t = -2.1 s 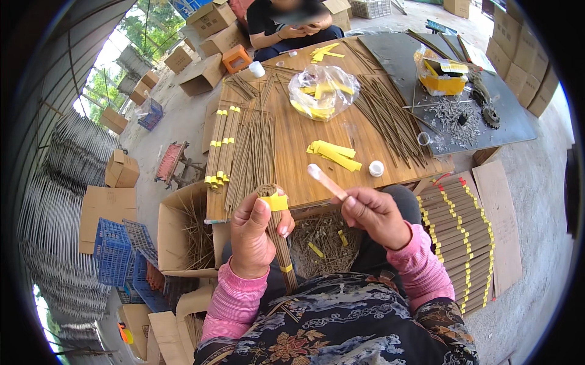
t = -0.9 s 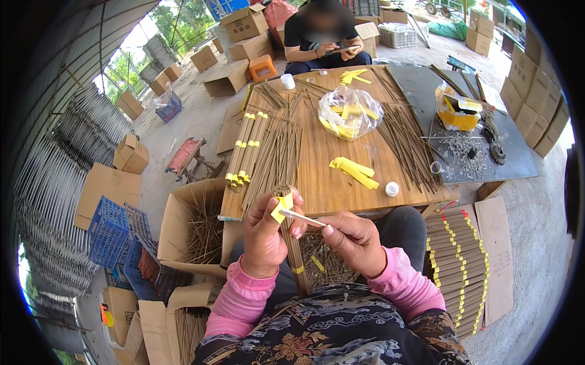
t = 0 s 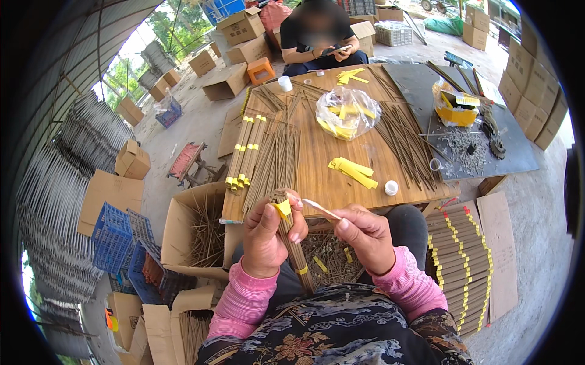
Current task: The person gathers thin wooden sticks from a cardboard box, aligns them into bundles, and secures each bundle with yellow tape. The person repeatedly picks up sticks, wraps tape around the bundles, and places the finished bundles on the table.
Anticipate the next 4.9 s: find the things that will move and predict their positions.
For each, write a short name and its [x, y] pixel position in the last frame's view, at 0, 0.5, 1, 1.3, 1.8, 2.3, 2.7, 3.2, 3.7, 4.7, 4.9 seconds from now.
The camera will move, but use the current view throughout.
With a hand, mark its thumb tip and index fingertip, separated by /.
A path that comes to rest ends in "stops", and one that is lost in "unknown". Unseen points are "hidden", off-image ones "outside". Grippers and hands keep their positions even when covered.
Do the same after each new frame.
bundle of thin sticks with yellow bands: [295, 250] [297, 250] [297, 249] [298, 249] [297, 239] [313, 229] [322, 233] [310, 268] [311, 267] [312, 258] [314, 256]
flat glue spatula: [323, 210] [301, 221] [311, 222] [302, 230] [333, 218] [389, 183] [394, 187] stops
left hand: [264, 207]/[295, 202] [268, 208]/[297, 201] [266, 206]/[296, 202] [271, 207]/[300, 202] [269, 198]/[296, 195] [306, 195]/[318, 192] [329, 214]/[327, 196] [309, 244]/[333, 232] [304, 239]/[335, 227] [303, 221]/[330, 213] [305, 219]/[331, 215]
right hand: [339, 228]/[329, 214] [320, 238]/[311, 220] [327, 236]/[318, 222] [325, 240]/[314, 228] [356, 224]/[345, 216] [395, 192]/[396, 187] [346, 230]/[355, 189] [322, 259]/[310, 225] [328, 258]/[309, 227] [331, 239]/[309, 215] [334, 238]/[312, 215]

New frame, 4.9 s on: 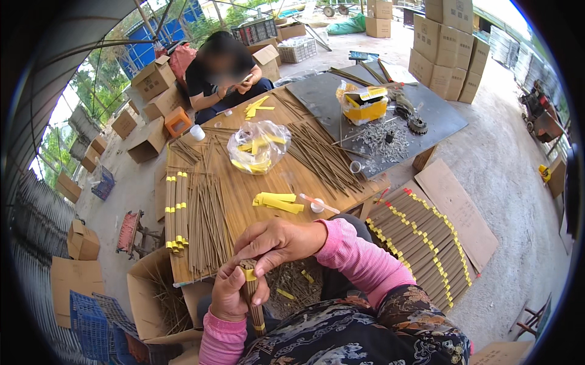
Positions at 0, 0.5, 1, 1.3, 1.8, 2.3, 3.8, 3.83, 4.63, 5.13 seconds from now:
bundle of thin sticks with yellow bands: [253, 299] [249, 306] [234, 312] [215, 272] [273, 219] [225, 279] [230, 289] [229, 288] [256, 336] [257, 326]
left hand: [232, 269]/[256, 257] [233, 274]/[259, 253] [205, 274]/[235, 253] [127, 230]/[141, 220] [200, 257]/[200, 242] [191, 246]/[189, 229] [242, 274]/[218, 248] [241, 274]/[215, 247] [259, 289]/[277, 294] [256, 290]/[273, 298]
right hand: [263, 278]/[236, 264] [268, 282]/[238, 268] [254, 258]/[228, 236] [248, 280]/[227, 234] [244, 253]/[233, 240] [223, 292]/[224, 287] [238, 301]/[212, 271] [241, 300]/[212, 268] [258, 282]/[263, 279] [266, 293]/[257, 290]

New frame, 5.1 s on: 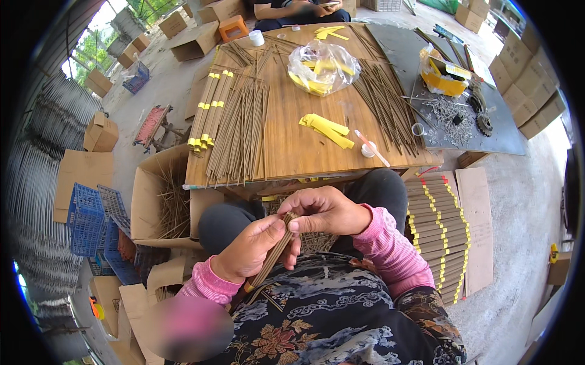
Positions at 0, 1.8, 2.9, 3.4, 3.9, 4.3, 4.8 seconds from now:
bundle of thin sticks with yellow bands: [268, 261] [247, 233] stops
yellow paper strip: hidden hidden hidden hidden [319, 119] [316, 115] [305, 105]
left hand: [282, 218]/[296, 233] [259, 200]/[273, 211] stops
right hand: [294, 226]/[283, 218] [328, 125]/[335, 124] [318, 128]/[330, 122] [319, 125]/[327, 121] [318, 117]/[321, 117] [316, 112]/[317, 110] [304, 103]/[305, 103]

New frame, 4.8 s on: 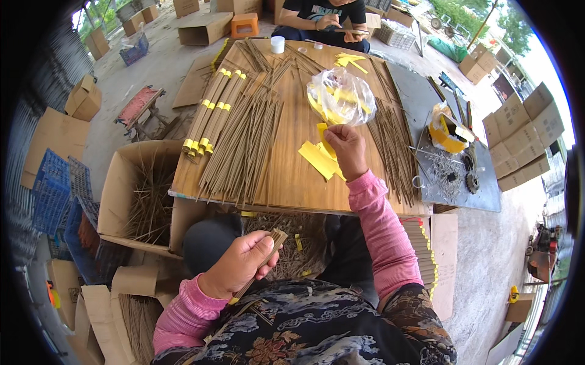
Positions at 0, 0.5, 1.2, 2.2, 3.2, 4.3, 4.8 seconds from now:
bundle of thin sticks with yellow bands: [254, 274] [245, 279] [252, 295] [271, 280] [281, 275] [293, 286] [292, 285]
yellow paper strip: [325, 138] [285, 263] [289, 262] [282, 261] [289, 248] [300, 273] [299, 271]
left hand: [270, 237]/[280, 248] [253, 226]/[271, 224] [273, 261]/[285, 253] [279, 271]/[281, 245] [285, 265]/[287, 244] [296, 276]/[279, 231] [297, 275]/[284, 233]
right hand: [326, 135]/[326, 135] [277, 244]/[280, 238] [297, 266]/[297, 268] [286, 264]/[294, 264] [297, 267]/[302, 260] [307, 282]/[312, 266] [305, 283]/[316, 282]

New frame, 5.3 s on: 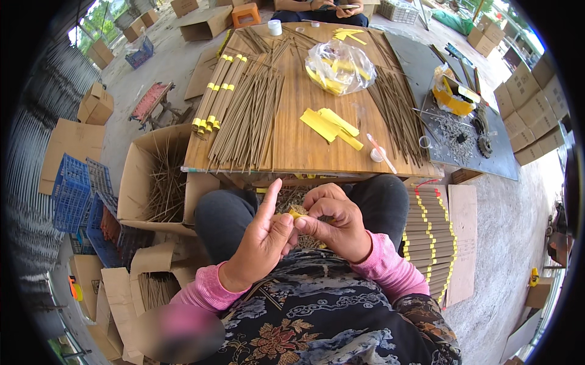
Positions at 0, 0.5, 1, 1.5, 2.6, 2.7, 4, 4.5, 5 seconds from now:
bundle of thin sticks with yellow bands: [287, 232] [291, 229] [298, 243] [294, 256] [285, 261] [284, 257] [297, 259] [299, 259] [304, 258]
yellow paper strip: [294, 214] [283, 199] [298, 215] [308, 230] [318, 255] [318, 255] [302, 246] [305, 246] [314, 245]
left hand: [288, 217]/[278, 184] [293, 219]/[268, 179] [307, 230]/[291, 187] [314, 237]/[305, 198] [304, 226]/[312, 201] [300, 225]/[302, 194] [288, 243]/[301, 227] [295, 237]/[311, 228] [308, 244]/[319, 237]
right hand: [298, 223]/[315, 220] [302, 223]/[305, 217] [315, 241]/[309, 229] [322, 246]/[314, 236] [330, 251]/[314, 244] [325, 254]/[312, 247] [312, 260]/[323, 238] [311, 262]/[309, 208] [312, 264]/[311, 213]

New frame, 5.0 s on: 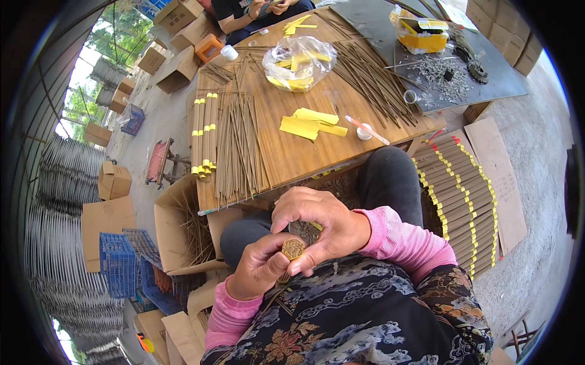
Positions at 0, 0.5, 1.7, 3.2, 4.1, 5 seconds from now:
bundle of thin sticks with yellow bands: [286, 271] [266, 239] [252, 246] [254, 248] [252, 244] [255, 218]
flat glue spatula: [367, 130] [365, 127] [264, 202] [280, 200] [262, 205] [363, 128]
yellow paper strip: [292, 256] [257, 214] [229, 206] [230, 212] [226, 211] [242, 189]
left hand: [281, 258]/[304, 246] [242, 218]/[258, 200] [213, 211]/[228, 193] [214, 218]/[233, 196] [211, 215]/[227, 193] [231, 195]/[241, 175]
right hand: [296, 274]/[279, 229] [367, 131]/[379, 128] [284, 221]/[266, 202] [295, 210]/[281, 212] [285, 223]/[270, 205] [371, 133]/[373, 131]

